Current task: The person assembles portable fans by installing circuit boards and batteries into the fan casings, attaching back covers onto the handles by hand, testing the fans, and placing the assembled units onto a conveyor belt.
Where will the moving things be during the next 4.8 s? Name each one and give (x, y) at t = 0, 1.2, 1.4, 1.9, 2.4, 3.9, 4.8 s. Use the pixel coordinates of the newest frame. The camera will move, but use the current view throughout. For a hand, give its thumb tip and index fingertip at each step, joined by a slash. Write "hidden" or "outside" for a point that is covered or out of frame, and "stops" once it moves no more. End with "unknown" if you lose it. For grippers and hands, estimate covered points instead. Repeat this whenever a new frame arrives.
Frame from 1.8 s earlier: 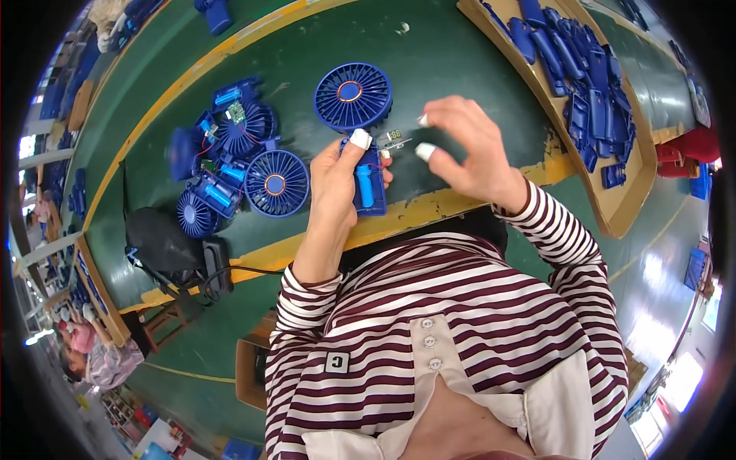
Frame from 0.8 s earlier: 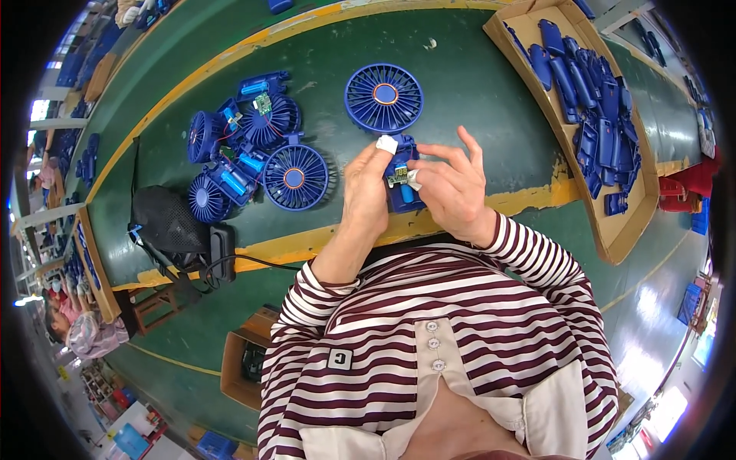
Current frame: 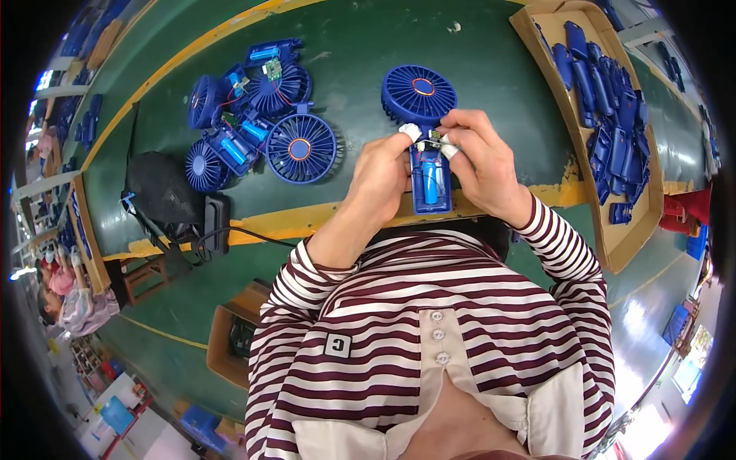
blue handheld fan: (424, 129) (421, 131) (422, 131) (426, 134) (423, 129) (384, 102) (396, 125)
left hand: (409, 132)/(424, 136) (425, 153)/(432, 151) (425, 156)/(434, 153) (426, 155)/(435, 158) (407, 128)/(425, 141) (403, 122)/(401, 105) (400, 141)/(409, 133)
right hand: (456, 148)/(448, 136) (447, 168)/(441, 150) (445, 168)/(440, 150) (450, 164)/(442, 154) (450, 158)/(442, 148) (418, 152)/(447, 114) (605, 143)/(614, 148)

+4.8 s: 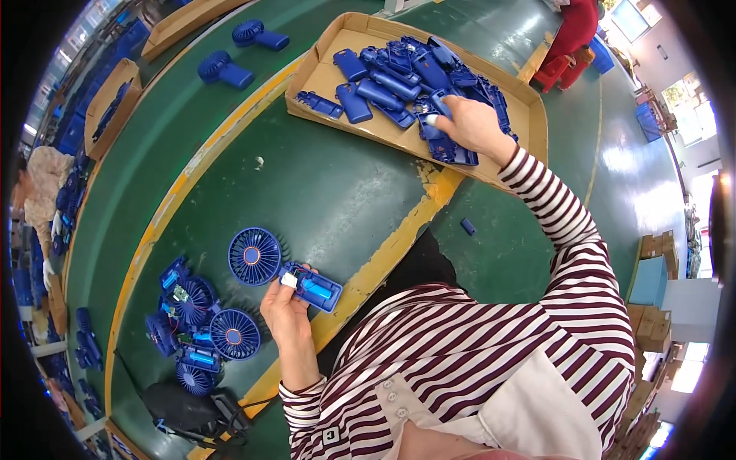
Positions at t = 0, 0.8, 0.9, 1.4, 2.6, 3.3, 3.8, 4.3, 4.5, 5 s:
blue handheld fan: (279, 270) (260, 292) (255, 299) (258, 297) (253, 299) (249, 301) (250, 301) (248, 293) (222, 269) (175, 110)
blue handle back cover: (442, 109) (277, 277) (274, 288) (306, 285) (288, 313) (287, 315) (287, 314) (284, 306) (257, 280) (186, 112)
left hand: (290, 280)/(293, 267) (304, 277)/(305, 264) (303, 280)/(302, 264) (302, 275)/(306, 264) (294, 270)/(305, 265) (295, 275)/(302, 266) (296, 276)/(301, 266) (306, 275)/(299, 257) (302, 283)/(288, 266) (323, 297)/(321, 288)
right hand: (433, 121)/(446, 112) (319, 247)/(305, 233) (328, 275)/(307, 247) (346, 284)/(327, 248) (336, 307)/(311, 273) (314, 294)/(318, 291) (319, 297)/(319, 291) (316, 290)/(314, 283) (292, 259)/(289, 251) (196, 120)/(199, 90)

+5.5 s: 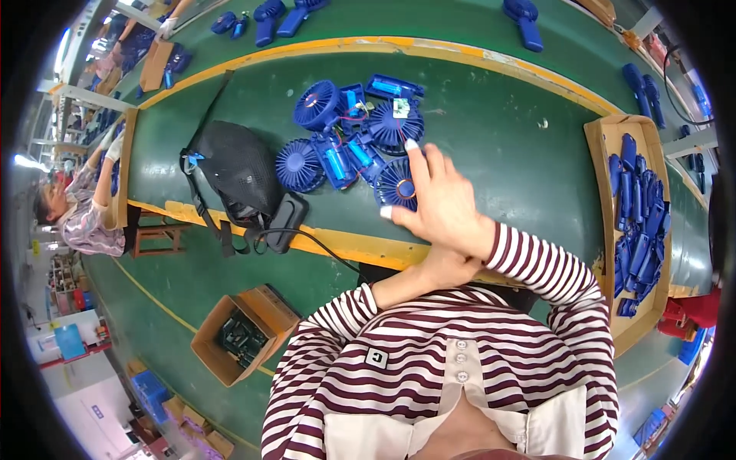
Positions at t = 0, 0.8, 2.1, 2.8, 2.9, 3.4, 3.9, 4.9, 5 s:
blue handheld fan: (397, 184) (409, 205) (601, 215) (505, 213) (503, 212) (503, 209) (493, 192) (500, 213) (498, 203)
left hand: (485, 259)/(494, 243) (492, 264)/(492, 257) (501, 228)/(504, 213) (487, 242)/(500, 224) (487, 242)/(499, 224) (499, 225)/(495, 227) (483, 200)/(490, 211) (494, 224)/(498, 233) (488, 210)/(498, 220)
right hand: (397, 207)/(418, 145) (423, 218)/(442, 143) (618, 224)/(640, 197) (529, 155)/(514, 159) (525, 154)/(512, 159) (529, 149)/(513, 151) (514, 237)/(524, 222) (512, 248)/(517, 236) (510, 246)/(515, 235)

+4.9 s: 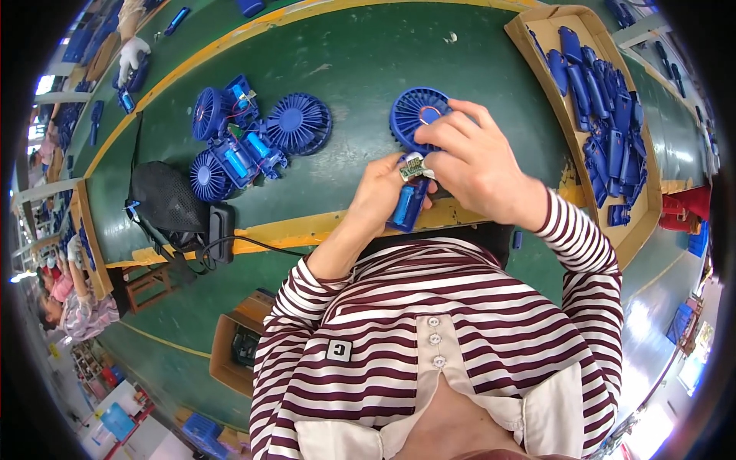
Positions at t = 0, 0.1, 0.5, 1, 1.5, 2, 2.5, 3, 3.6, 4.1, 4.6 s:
blue handheld fan: (414, 147) (408, 137) (399, 118) (406, 133) (414, 141) (414, 143) (413, 144) (414, 148) (416, 151) (416, 147) (405, 150)
left hand: (416, 162)/(427, 169) (404, 149)/(421, 155) (395, 135)/(410, 131) (398, 146)/(410, 141) (395, 144)/(420, 143) (398, 144)/(424, 144) (396, 151)/(416, 154) (397, 159)/(415, 161) (402, 161)/(418, 165) (421, 172)/(427, 167) (406, 175)/(413, 169)
right hand: (440, 182)/(440, 167) (438, 181)/(438, 167) (427, 183)/(428, 173) (430, 178)/(431, 171) (450, 159)/(441, 149) (451, 157)/(439, 149) (448, 174)/(438, 158) (446, 179)/(437, 166) (446, 182)/(439, 168) (439, 188)/(436, 173) (430, 200)/(422, 178)

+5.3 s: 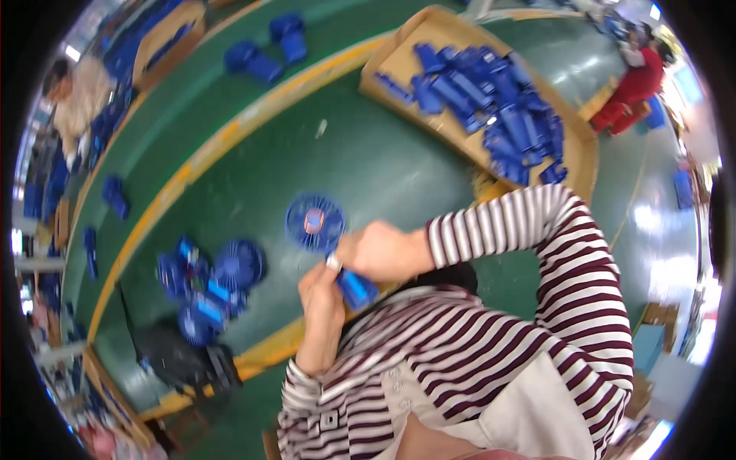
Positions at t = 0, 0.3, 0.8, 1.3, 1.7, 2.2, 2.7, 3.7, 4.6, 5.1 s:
blue handheld fan: (325, 243) (317, 251) (300, 253) (291, 240) (323, 240) (320, 250) (305, 259) (296, 261) stops
blue handle back cover: hidden hidden hidden hidden hidden (504, 116) (433, 183) (331, 278) stops
left hand: (336, 261)/(339, 257) (321, 245)/(341, 243) (329, 252)/(334, 241) (314, 248)/(318, 234) (316, 249)/(323, 239) (321, 257)/(329, 249) (330, 254)/(338, 243) (315, 244)/(336, 240) (325, 254)/(335, 236) (340, 261)/(334, 232)
right hand: (359, 264)/(353, 255) (365, 253)/(359, 245) (355, 250)/(349, 244) (361, 280)/(333, 259) (422, 211)/(416, 183) (513, 131)/(521, 121) (446, 201)/(450, 161) (361, 283)/(351, 249) (347, 274)/(342, 257) (352, 272)/(346, 256)

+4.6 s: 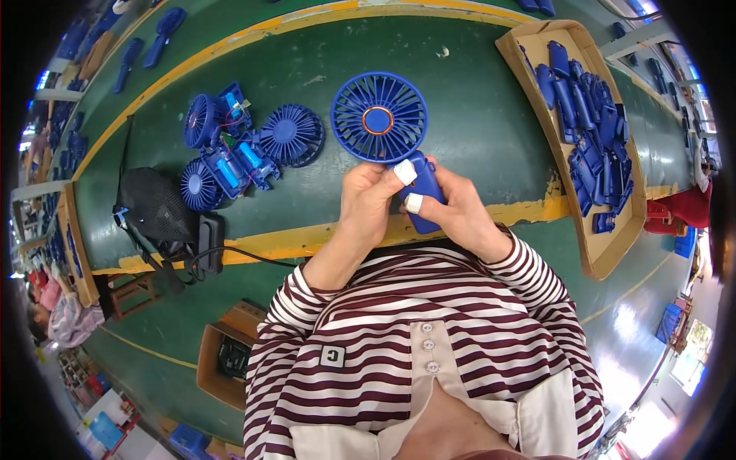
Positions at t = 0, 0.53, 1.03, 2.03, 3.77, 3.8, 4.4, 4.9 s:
blue handheld fan: (392, 147) (393, 150) (398, 57) outside hidden hidden hidden hidden
blue handle back cover: (422, 195) (421, 194) (438, 90) outside hidden hidden hidden hidden
blue handheld fan: (292, 136) (292, 136) (292, 136) (308, 149) (459, 157) (456, 157) (440, 135) (423, 129)
left hand: (407, 167)/(419, 155) (417, 181)/(419, 151) (388, 178)/(394, 157) (412, 241)/(422, 222) (415, 205)/(407, 185) (418, 211)/(411, 186) (418, 178)/(418, 167) (412, 163)/(412, 157)
right hand: (410, 199)/(408, 181) (414, 200)/(413, 181) (433, 105)/(426, 91) (328, 174)/(302, 112) (503, 112)/(480, 115) (493, 110)/(472, 115) (459, 91)/(445, 104) (444, 89)/(432, 103)

